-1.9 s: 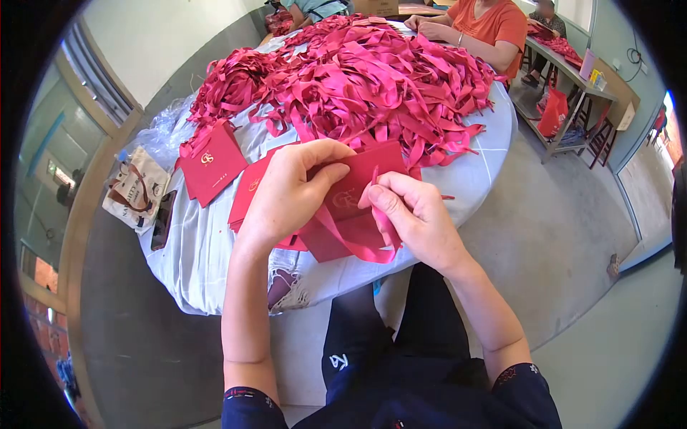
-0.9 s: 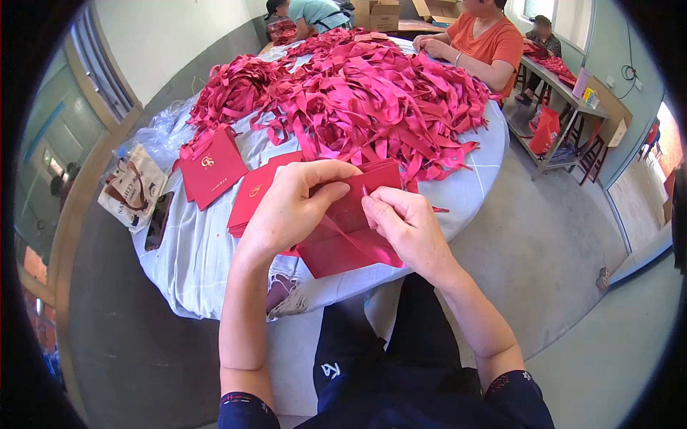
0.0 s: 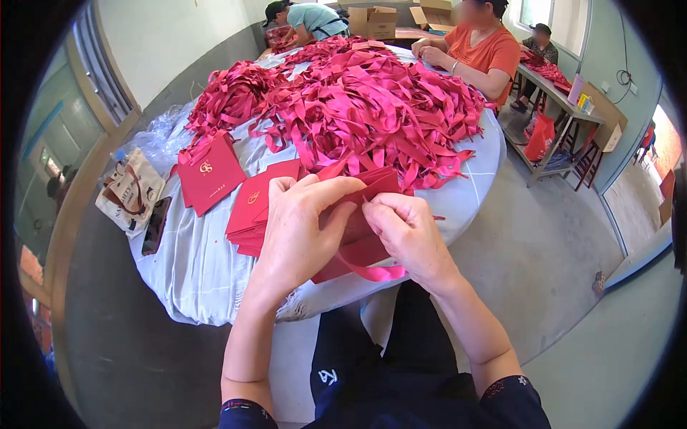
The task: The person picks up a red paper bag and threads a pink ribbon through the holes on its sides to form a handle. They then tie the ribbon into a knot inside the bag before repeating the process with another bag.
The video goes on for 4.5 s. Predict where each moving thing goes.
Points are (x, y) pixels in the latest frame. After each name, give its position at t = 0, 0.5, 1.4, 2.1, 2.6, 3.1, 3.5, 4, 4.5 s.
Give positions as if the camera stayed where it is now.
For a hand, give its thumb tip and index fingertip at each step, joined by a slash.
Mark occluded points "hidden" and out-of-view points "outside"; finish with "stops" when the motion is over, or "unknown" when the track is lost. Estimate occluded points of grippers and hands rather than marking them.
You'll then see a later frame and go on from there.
red paper bag with gold logo: (357, 228) (354, 230) (364, 227) (374, 231) (378, 231) (379, 237) (382, 236) (394, 237) (395, 239)
pink satin ribbon: (374, 272) (374, 269) (382, 264) (390, 258) (409, 246) (387, 183) (382, 169) (374, 191) (364, 193)
left hand: (345, 210)/(355, 191) (342, 204)/(350, 189) (351, 214)/(369, 187) (356, 220)/(361, 207) (359, 225)/(357, 202) (364, 231)/(364, 221) (360, 227)/(366, 219) (365, 236)/(372, 226) (364, 234)/(371, 225)
right hand: (368, 208)/(373, 228) (371, 210)/(373, 228) (375, 207)/(380, 214) (386, 215)/(390, 193) (379, 203)/(401, 206) (377, 109)/(375, 120) (386, 181)/(368, 180) (382, 190)/(355, 192) (370, 201)/(343, 193)

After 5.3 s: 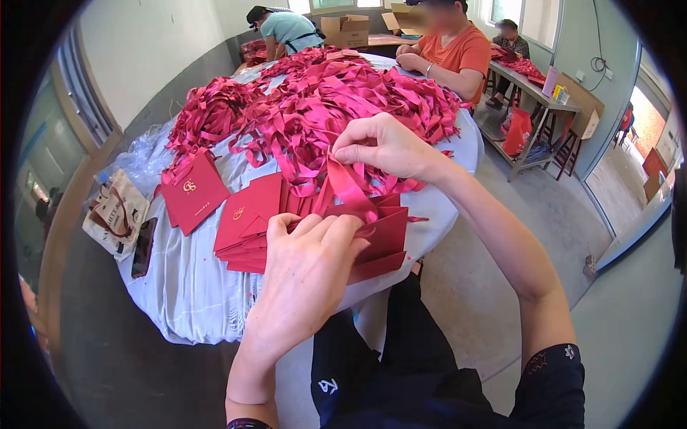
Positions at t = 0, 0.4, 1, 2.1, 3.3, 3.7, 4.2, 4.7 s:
red paper bag with gold logo: (376, 238) (365, 237) (369, 239) (377, 236) (355, 186) (351, 209) (346, 217) (352, 218)
pink satin ribbon: (348, 188) (350, 192) (334, 198) (339, 190) (325, 181) (326, 195) (309, 159) (335, 162)
left hand: (348, 240)/(355, 231) (342, 228)/(347, 217) (344, 231)/(352, 219) (361, 237)/(358, 232) (261, 176)/(267, 155) (305, 209)/(300, 187) (303, 131)/(305, 164) (315, 204)/(312, 193)
right hand: (337, 160)/(333, 158) (350, 170)/(362, 186) (351, 192)/(346, 210) (312, 176)/(313, 189) (397, 164)/(391, 155) (382, 203)/(383, 187) (385, 218)/(377, 191) (387, 217)/(379, 189)

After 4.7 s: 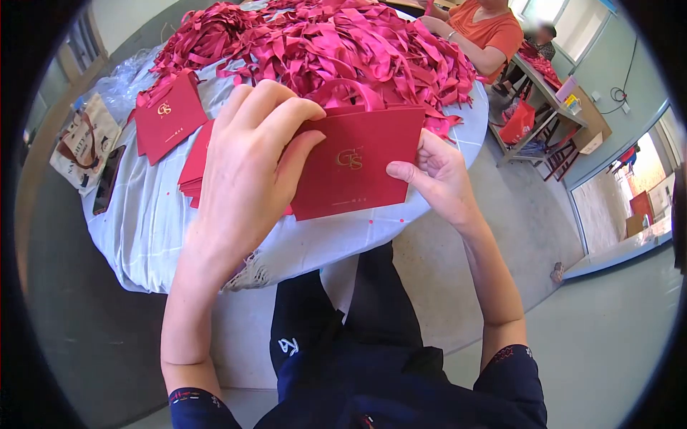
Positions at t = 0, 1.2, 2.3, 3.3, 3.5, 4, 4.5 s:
red paper bag with gold logo: (352, 163) (332, 146) (322, 164) (318, 173) (317, 175) (324, 178) (356, 185)
pink satin ribbon: (346, 91) (289, 105) (323, 105) hidden hidden (316, 109) (346, 119)
pink satin ribbon: hidden (411, 171) (345, 195) (339, 213) (340, 213) (352, 227) (371, 215)
left hand: (314, 135)/(313, 120) (278, 138)/(274, 120) (285, 149)/(292, 124) (292, 144)/(302, 130) (293, 145)/(303, 130) (311, 160)/(319, 135) (331, 172)/(351, 149)
right hand: (391, 170)/(386, 137) (421, 182)/(426, 174) (344, 179)/(333, 147) (319, 161)/(322, 151) (322, 158)/(329, 150) (332, 162)/(343, 160) (362, 163)/(374, 137)

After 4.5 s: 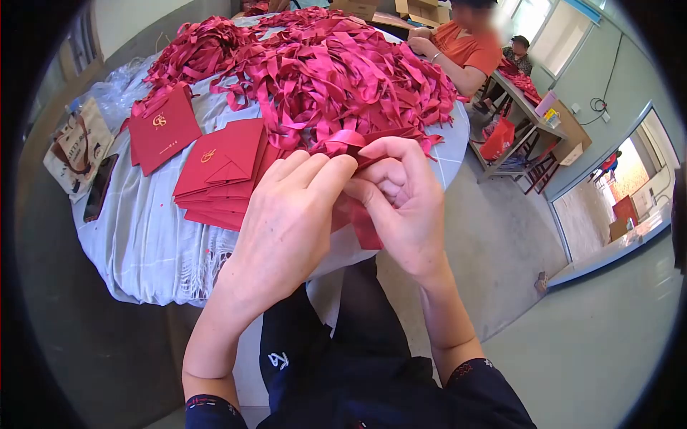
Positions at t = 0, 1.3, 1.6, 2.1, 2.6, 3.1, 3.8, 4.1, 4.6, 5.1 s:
red paper bag with gold logo: (349, 198) (379, 192) (384, 191) (385, 194) (374, 184) (390, 182) (399, 181) (388, 185) (374, 204) (370, 205)
pink satin ribbon: (341, 139) (369, 152) (376, 151) (376, 149) (364, 140) (369, 138) hidden hidden hidden hidden
pink satin ribbon: (363, 225) (401, 206) (347, 131) (321, 122) (366, 193) (389, 211) (452, 210) (401, 213) (381, 226) (372, 225)
left hand: (327, 187)/(345, 166) (346, 201)/(360, 176) (356, 202)/(367, 182) (356, 191)/(362, 179) (340, 176)/(349, 156) (344, 173)/(363, 151) (375, 158)/(380, 142) (383, 154)/(385, 139) (368, 168)/(375, 159) (367, 170)/(376, 164)
right hand: (354, 179)/(365, 155) (353, 127)/(348, 132) (333, 74)/(328, 86) (330, 48)/(327, 53) (381, 213)/(384, 203) (448, 244)/(442, 240) (515, 217)/(505, 203) (406, 184)/(397, 178) (406, 183)/(401, 191) (399, 187)/(397, 194)

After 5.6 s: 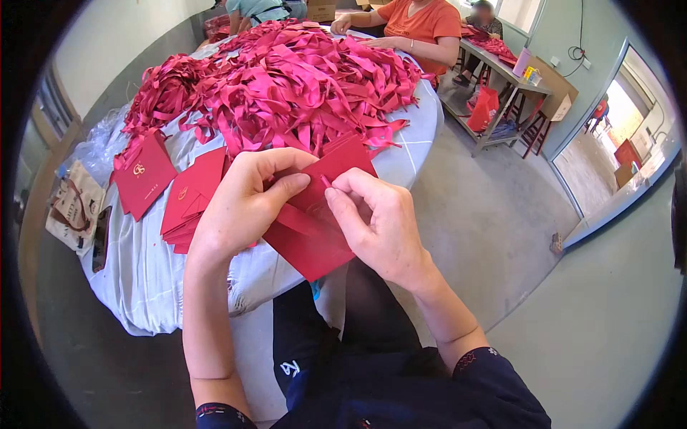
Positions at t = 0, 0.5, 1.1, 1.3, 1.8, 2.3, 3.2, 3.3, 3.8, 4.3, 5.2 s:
red paper bag with gold logo: (316, 212) (323, 216) (330, 216) (331, 214) (332, 211) (339, 216) (334, 219) (336, 220) (338, 212) (331, 217) (328, 198)
pink satin ribbon: (306, 223) (316, 229) (325, 231) (327, 229) (329, 232) (354, 244) (354, 247) (355, 248) (353, 242) (352, 242) (342, 223)
left hand: (307, 178)/(317, 169) (307, 184)/(318, 172) (315, 189)/(321, 174) (317, 189)/(323, 175) (312, 189)/(322, 168) (315, 188)/(324, 173) (317, 195)/(330, 174) (320, 198)/(331, 174) (316, 203)/(333, 172) (305, 195)/(327, 151) (301, 192)/(309, 182)
right hand: (334, 193)/(337, 196) (341, 193)/(349, 203) (349, 190)/(355, 201) (348, 191)/(355, 201) (346, 187)/(353, 196) (365, 183)/(367, 203) (352, 194)/(358, 212) (353, 194)/(359, 212) (359, 189)/(366, 201) (346, 181)/(352, 180) (330, 171)/(356, 168)

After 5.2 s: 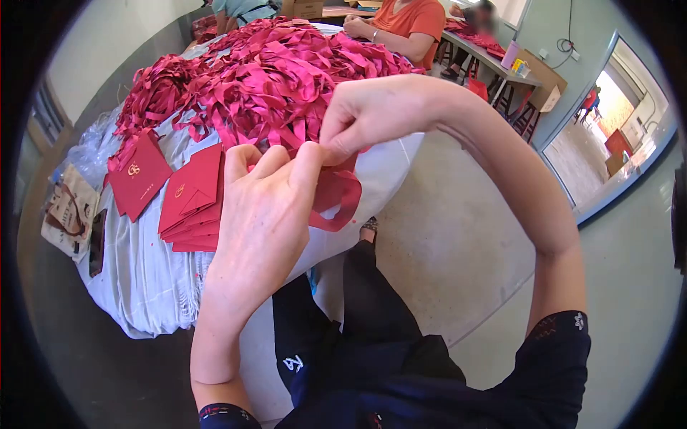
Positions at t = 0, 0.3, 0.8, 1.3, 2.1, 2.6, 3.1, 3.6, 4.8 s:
red paper bag with gold logo: (331, 184) (331, 190) (330, 182) (329, 180) (290, 228) (285, 227) (298, 227) (309, 226) (306, 232)
pink satin ribbon: hidden hidden hidden hidden hidden (273, 161) (290, 164) (294, 148) (261, 168)
pink satin ribbon: (343, 209) (343, 211) (326, 111) (323, 109) (306, 192) (304, 197) (313, 185) (322, 175) (300, 188)
left hand: (304, 179)/(313, 169) (305, 181)/(314, 172) (300, 182)/(314, 173) (304, 185)/(310, 175) (263, 186)/(266, 185) (229, 109)/(239, 142) (278, 166)/(281, 181) (278, 169)/(286, 178) (246, 161)/(246, 166)
right hand: (331, 160)/(355, 156) (326, 170)/(338, 173) (328, 32)/(321, 41) (320, 139)/(330, 145) (316, 153)/(305, 152) (317, 161)/(308, 158) (318, 160)/(312, 159) (314, 136)/(307, 134) (314, 141)/(310, 153)

